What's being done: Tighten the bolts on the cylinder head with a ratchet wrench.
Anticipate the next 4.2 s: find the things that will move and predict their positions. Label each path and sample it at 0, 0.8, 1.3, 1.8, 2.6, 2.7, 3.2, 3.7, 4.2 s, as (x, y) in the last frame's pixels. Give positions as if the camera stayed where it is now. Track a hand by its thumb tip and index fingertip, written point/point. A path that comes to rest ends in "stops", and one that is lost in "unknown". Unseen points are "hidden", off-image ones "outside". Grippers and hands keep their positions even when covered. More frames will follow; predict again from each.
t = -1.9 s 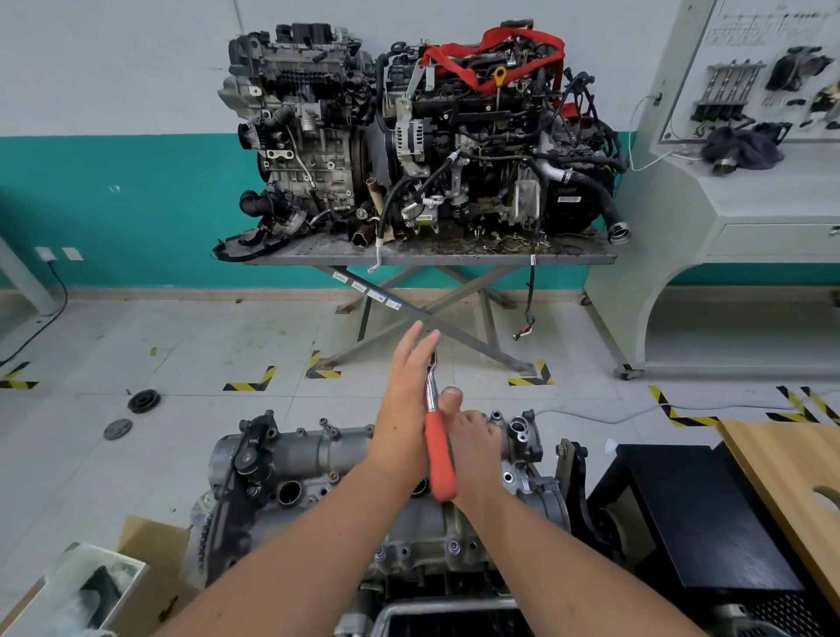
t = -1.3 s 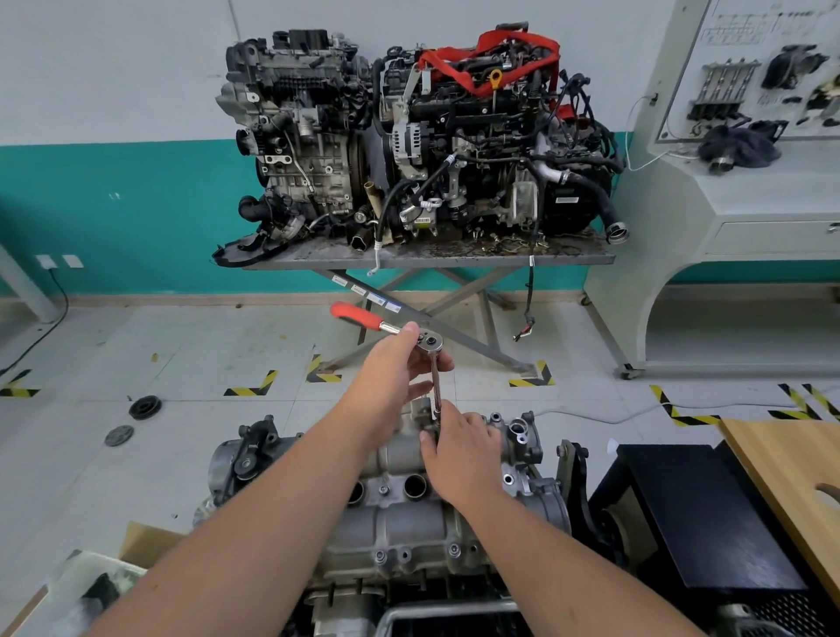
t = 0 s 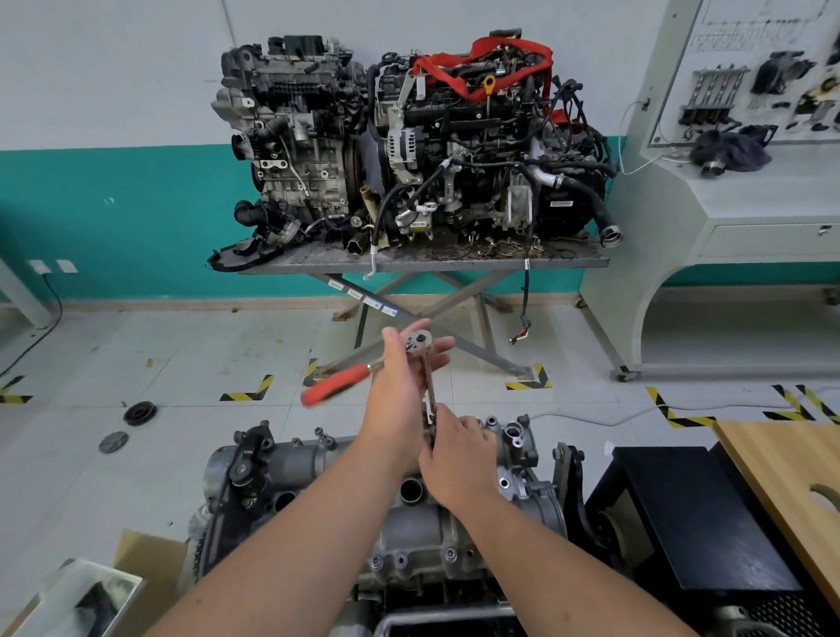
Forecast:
red-handled ratchet wrench with extension: (373, 366) (465, 340) (431, 409) (374, 347) (409, 325) (412, 323) (421, 321) (436, 322) (419, 322)
left hand: (394, 328)/(438, 323) (459, 344)/(441, 358) (455, 378)/(451, 349) (401, 327)/(434, 342) (417, 346)/(433, 354) (419, 346)/(435, 355) (427, 345)/(439, 353) (449, 341)/(464, 350) (419, 409)/(411, 405)
right hand: (423, 432)/(435, 409) (420, 431)/(433, 407) (425, 439)/(427, 416) (420, 431)/(437, 405) (420, 430)/(436, 405) (420, 430)/(437, 404) (421, 434)/(436, 403) (430, 315)/(415, 341) (408, 323)/(407, 341)

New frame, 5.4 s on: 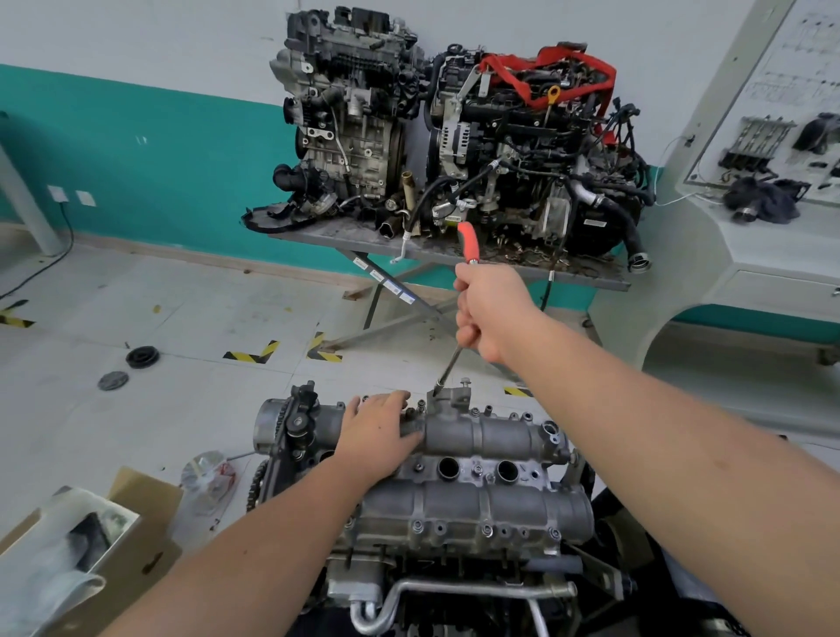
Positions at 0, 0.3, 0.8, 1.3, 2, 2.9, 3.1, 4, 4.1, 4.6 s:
red-handled ratchet wrench with extension: (472, 273) (443, 284) (442, 286) (458, 298) (412, 325) (428, 340) (381, 326) (448, 330) (421, 341) (382, 307)
left hand: (420, 428)/(406, 391) (413, 423)/(405, 395) (422, 416)/(413, 397) (428, 391)/(409, 409) (424, 388)/(415, 411) (421, 389)/(421, 403) (432, 386)/(425, 396) (426, 391)/(417, 414) (428, 389)/(433, 401) (432, 386)/(420, 415)
right hand: (460, 280)/(458, 285) (432, 295)/(427, 302) (431, 295)/(426, 302) (414, 303)/(413, 297) (423, 313)/(415, 299) (409, 317)/(390, 297) (397, 319)/(397, 306) (426, 301)/(413, 290) (421, 318)/(406, 303) (392, 300)/(408, 307)

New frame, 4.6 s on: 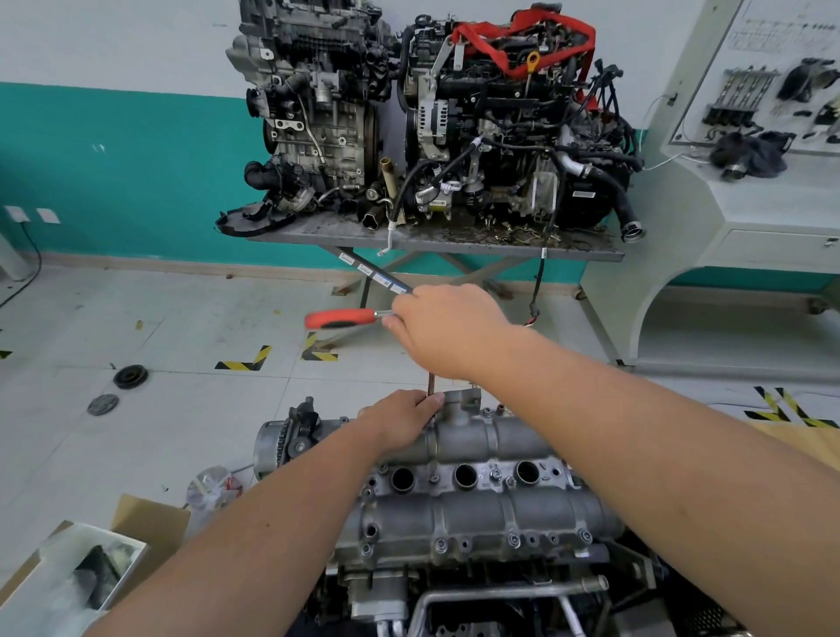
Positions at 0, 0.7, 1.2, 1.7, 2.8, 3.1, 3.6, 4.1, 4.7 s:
red-handled ratchet wrench with extension: (379, 315) (409, 350) (384, 320) (446, 293) (402, 301) (479, 317) (386, 319) (408, 294) (394, 330)
left hand: (439, 391)/(430, 421) (425, 394)/(432, 412) (439, 391)/(438, 402) (440, 392)/(425, 425) (440, 394)/(426, 424) (435, 395)/(421, 423) (440, 391)/(435, 407) (440, 393)/(420, 423) (440, 392)/(431, 419)
right hand: (390, 308)/(408, 312) (423, 327)/(398, 309) (386, 321)/(402, 297) (418, 307)/(421, 301) (412, 310)/(411, 323) (437, 295)/(432, 296) (387, 325)/(403, 301) (408, 310)/(403, 321) (414, 323)/(409, 305)

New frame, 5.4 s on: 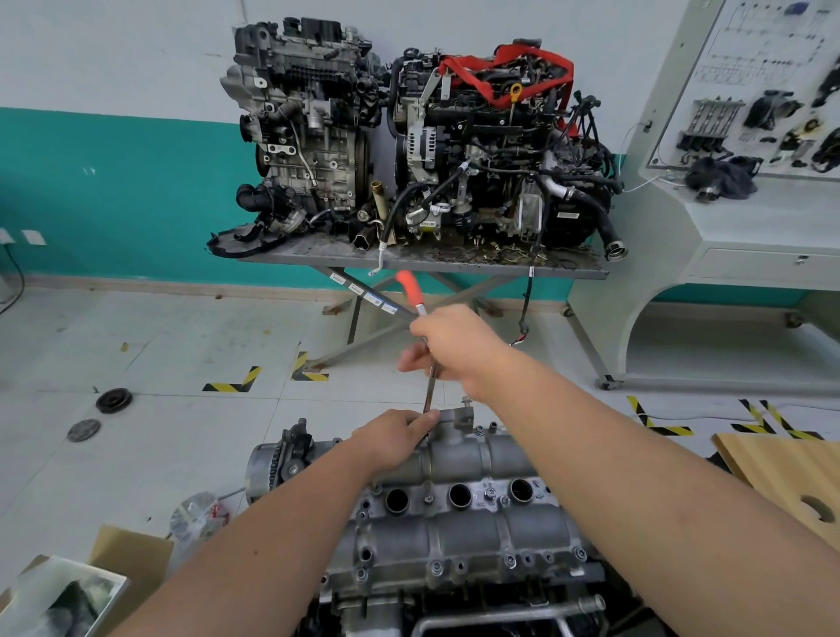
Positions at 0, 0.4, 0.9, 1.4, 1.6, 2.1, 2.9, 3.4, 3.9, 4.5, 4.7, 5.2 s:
red-handled ratchet wrench with extension: (423, 313) (410, 378) (386, 350) (485, 343) (419, 377) (384, 344) (428, 372) (385, 345) (489, 335) (389, 345) (389, 341) (478, 344)
left hand: (436, 408)/(418, 445) (425, 414)/(423, 432) (433, 411)/(422, 438) (433, 412)/(415, 443) (425, 418)/(427, 431) (436, 409)/(423, 436) (426, 413)/(425, 436) (436, 410)/(426, 434) (434, 411)/(426, 439) (430, 410)/(421, 438) (439, 399)/(422, 440) (434, 400)/(422, 447)
right hand: (418, 326)/(414, 336) (416, 352)/(398, 341) (387, 347)/(399, 341) (443, 316)/(443, 323) (412, 345)/(397, 330) (392, 340)/(403, 332) (413, 347)/(404, 325) (393, 341)/(399, 326) (448, 314)/(449, 319) (392, 348)/(405, 334) (395, 335)/(407, 332) (434, 321)/(437, 328)

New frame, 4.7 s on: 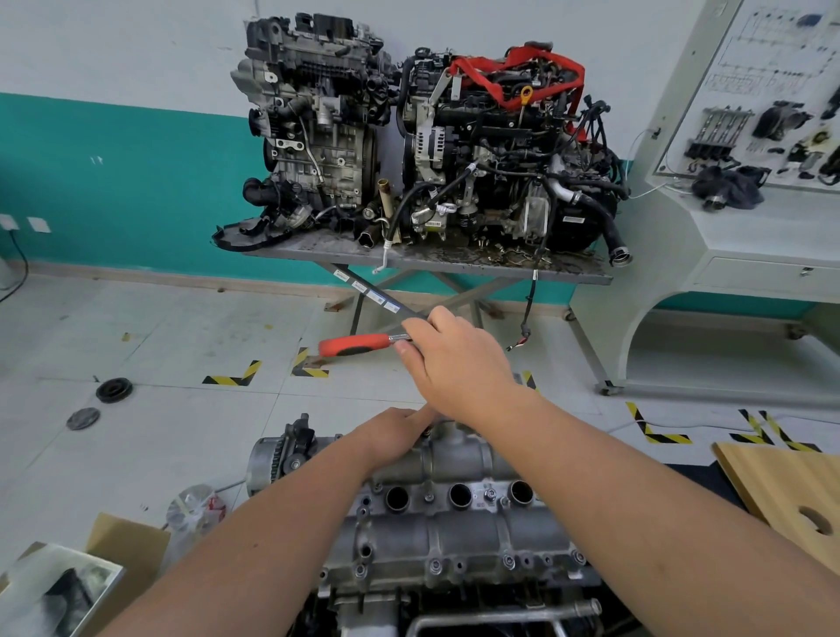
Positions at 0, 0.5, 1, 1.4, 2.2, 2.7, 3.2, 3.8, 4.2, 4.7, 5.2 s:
red-handled ratchet wrench with extension: (395, 339) (485, 344) (395, 346) (411, 320) (400, 355) (397, 334) (471, 353) (400, 353) (417, 322) (444, 377) (397, 350)
left hand: (443, 399)/(424, 438) (438, 399)/(424, 446) (441, 405)/(423, 428) (440, 409)/(419, 447) (433, 411)/(426, 439) (439, 410)/(432, 433) (430, 416)/(419, 441) (440, 407)/(426, 439) (440, 408)/(420, 445) (420, 419)/(422, 441) (440, 406)/(424, 433)
right hand: (402, 333)/(413, 330) (441, 321)/(444, 328) (401, 346)/(402, 327) (419, 322)/(420, 344) (405, 355)/(405, 329) (403, 332)/(413, 349) (429, 325)/(422, 306) (407, 349)/(408, 321) (423, 331)/(421, 352) (414, 343)/(408, 321) (410, 351)/(409, 319)

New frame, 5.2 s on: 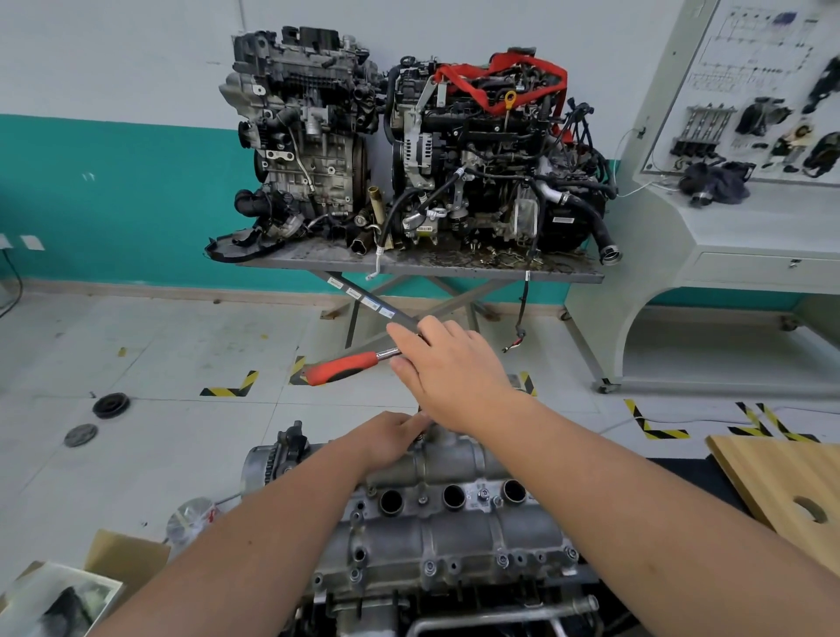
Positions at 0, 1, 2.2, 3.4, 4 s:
red-handled ratchet wrench with extension: (385, 355) (445, 366) (385, 328) (387, 356) (383, 340)
right hand: (397, 355)/(396, 324) (408, 334)/(394, 323) (390, 333)/(386, 351) (385, 356)/(414, 361) (377, 342)/(408, 357)

